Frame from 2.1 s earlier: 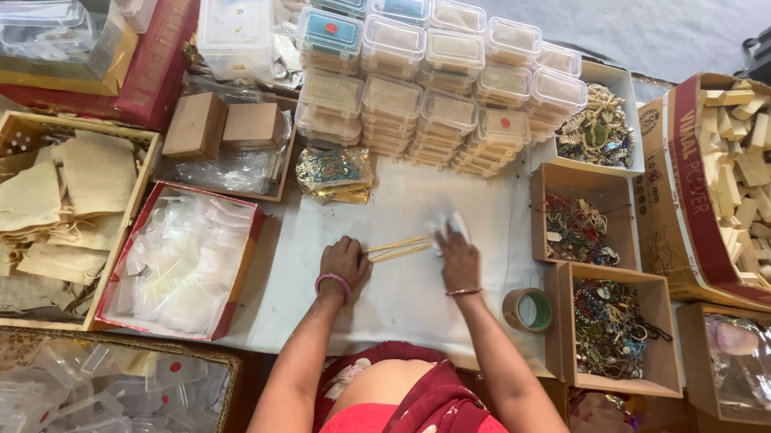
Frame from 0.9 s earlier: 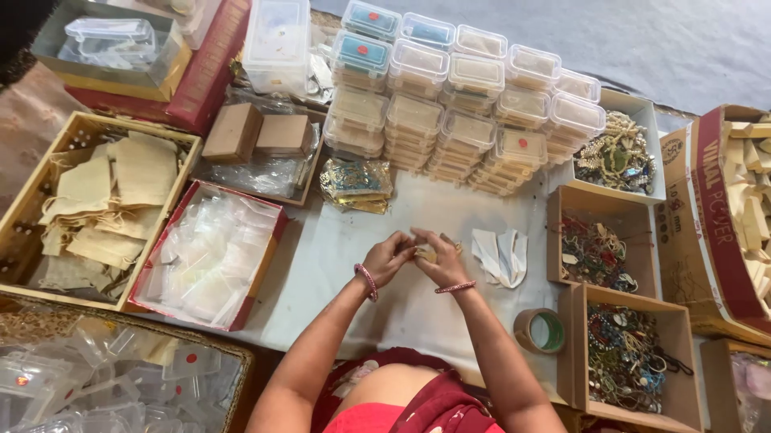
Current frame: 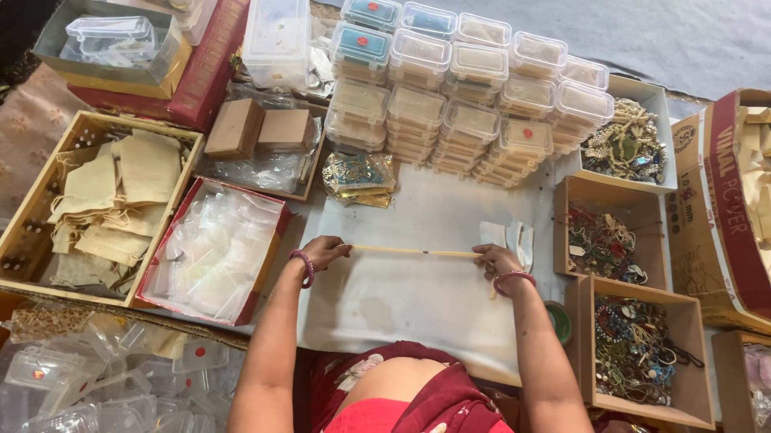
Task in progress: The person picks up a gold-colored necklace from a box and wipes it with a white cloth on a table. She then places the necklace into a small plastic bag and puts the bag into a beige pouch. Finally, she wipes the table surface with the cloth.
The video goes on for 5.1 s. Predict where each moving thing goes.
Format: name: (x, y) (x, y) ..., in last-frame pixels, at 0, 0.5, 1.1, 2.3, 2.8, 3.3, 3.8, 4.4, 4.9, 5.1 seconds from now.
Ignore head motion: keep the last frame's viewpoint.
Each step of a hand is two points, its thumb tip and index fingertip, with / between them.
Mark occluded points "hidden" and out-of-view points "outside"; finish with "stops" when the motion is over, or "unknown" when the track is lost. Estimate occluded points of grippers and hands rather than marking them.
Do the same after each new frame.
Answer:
white cloth: (507, 242) (516, 240) (417, 235) (495, 236) (355, 228) (505, 234) (361, 231) (501, 235) (384, 232) (460, 233)
left hand: (351, 247)/(345, 257) (335, 243)/(333, 246) (329, 240)/(326, 246) (329, 242)/(327, 245) (329, 242)/(327, 242) (328, 240)/(328, 242) (325, 240)/(326, 242) stops
right hand: (484, 254)/(473, 249) (510, 254)/(516, 235) (430, 265)/(413, 245) (485, 258)/(490, 239) (369, 268)/(348, 248) (505, 259)/(503, 238) (376, 264)/(354, 248) (505, 256)/(502, 238) (396, 261)/(382, 243) (472, 268)/(462, 242)

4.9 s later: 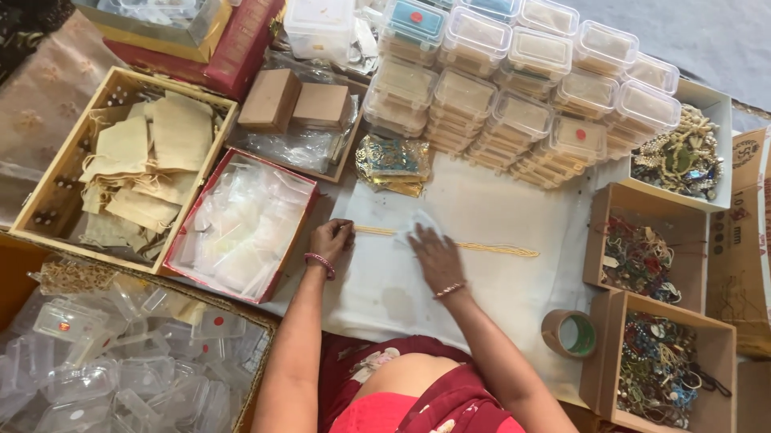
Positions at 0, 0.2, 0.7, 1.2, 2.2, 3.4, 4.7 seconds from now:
gold-colored necklace: (463, 245) (441, 241) (451, 241) stops
white cloth: (420, 227) (500, 235) (403, 229) (526, 242) (499, 227) (531, 228) (406, 215)
right hand: (424, 254)/(411, 235) (502, 269)/(494, 241) (425, 252)/(403, 230) (527, 270)/(519, 243) (502, 257)/(491, 231) (532, 254)/(527, 230) (408, 250)/(392, 234)

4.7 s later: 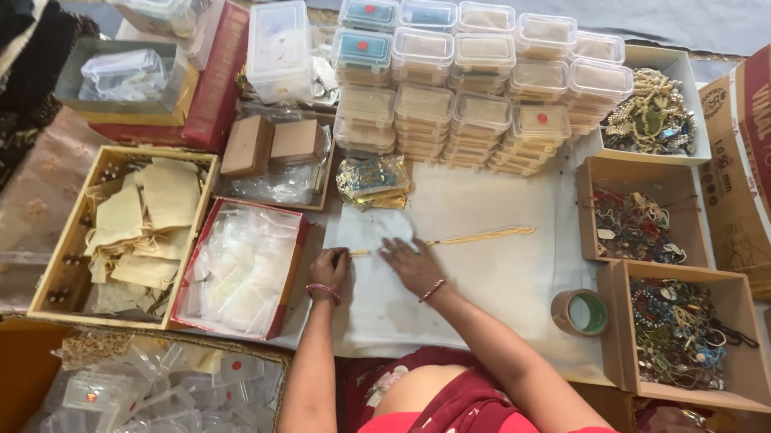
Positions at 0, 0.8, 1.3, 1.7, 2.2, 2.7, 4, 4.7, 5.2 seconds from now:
gold-colored necklace: (437, 242) (436, 241) (441, 238) (439, 239) (437, 238) (464, 232) (446, 235) stops
white cloth: (390, 229) (455, 216) (474, 219) (471, 214) (468, 221) (426, 217) (404, 223) (459, 200) (534, 205)
right hand: (399, 262)/(380, 249) (459, 235)/(442, 221) (477, 246)/(466, 225) (480, 234)/(467, 214) (474, 247)/(463, 227) (438, 247)/(417, 232) (411, 255)/(391, 240) (463, 226)/(448, 210) (533, 230)/(524, 205)

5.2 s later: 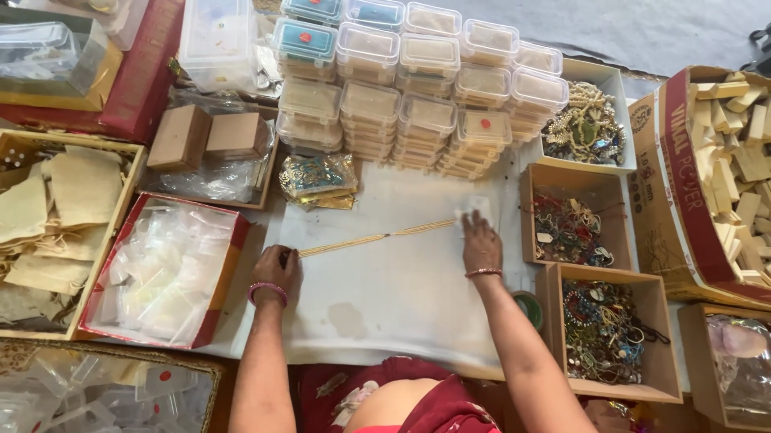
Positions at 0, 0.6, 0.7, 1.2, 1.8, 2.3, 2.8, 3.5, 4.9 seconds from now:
gold-colored necklace: (388, 235) (386, 236) (405, 231) (385, 238) (384, 241) (398, 248) (390, 256) (344, 255) (337, 257)
white cloth: (473, 213) (347, 234) (377, 225) (498, 225) (493, 251) stops
left hand: (294, 251)/(289, 253) (291, 252)/(286, 254) (292, 252)/(286, 254) (296, 254)/(292, 257) (318, 256)/(313, 254) (347, 272)/(345, 245) (305, 241)/(319, 247) (331, 247)/(343, 259) (335, 240)/(341, 261)
right hand: (474, 237)/(466, 213) (357, 263)/(336, 248) (384, 255)/(365, 238) (494, 236)/(493, 218) (327, 275)/(325, 246) (349, 260)/(348, 256) (343, 265)/(349, 262) (346, 255)/(346, 248) (340, 263)/(342, 258)

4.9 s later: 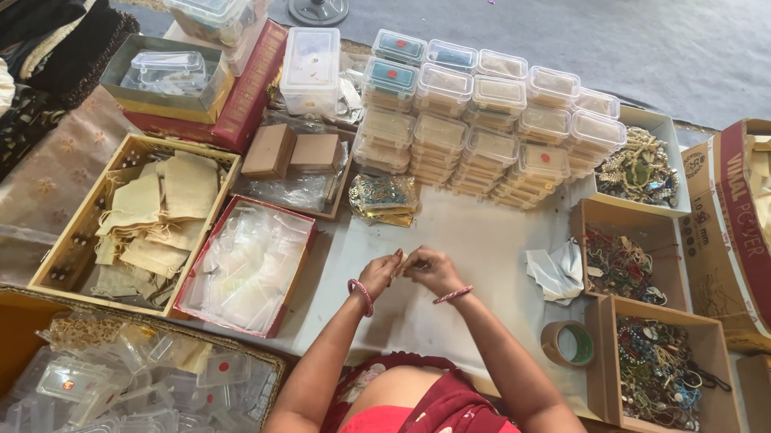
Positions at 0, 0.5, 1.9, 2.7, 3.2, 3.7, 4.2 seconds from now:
left hand: (401, 251)/(403, 272) (404, 267)/(406, 265) (392, 260)/(395, 259) (396, 257)/(403, 265) (399, 260)/(403, 263) (405, 264)/(410, 259) (402, 263)/(404, 255)
right hand: (405, 272)/(407, 268) (419, 258)/(416, 254) (417, 263)/(413, 258) (398, 282)/(398, 279) (404, 273)/(408, 264) (430, 246)/(419, 241) (417, 259)/(404, 254)

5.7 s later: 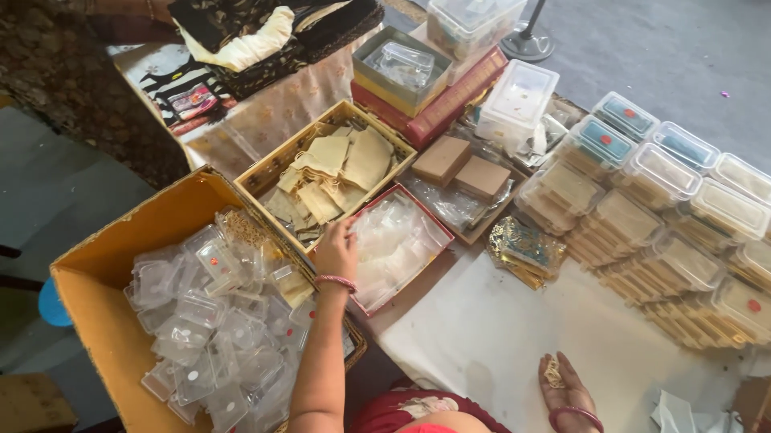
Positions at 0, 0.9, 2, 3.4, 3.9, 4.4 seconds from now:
gold-colored necklace: (553, 370) (552, 369) (530, 369) (506, 354) (513, 362) (511, 364)
small clear plastic bag: hidden (366, 241) (390, 220) (504, 333) (507, 343) (506, 351)
left hand: (356, 233)/(353, 220) (365, 243)/(364, 244) (387, 217)/(392, 209) (505, 331)/(511, 325) (514, 343)/(519, 329) (506, 381)/(516, 340)
right hand: (565, 364)/(559, 353) (566, 361)/(560, 352) (542, 359)/(538, 346) (513, 338)/(507, 338) (516, 343)/(511, 345) (508, 347)/(506, 347)

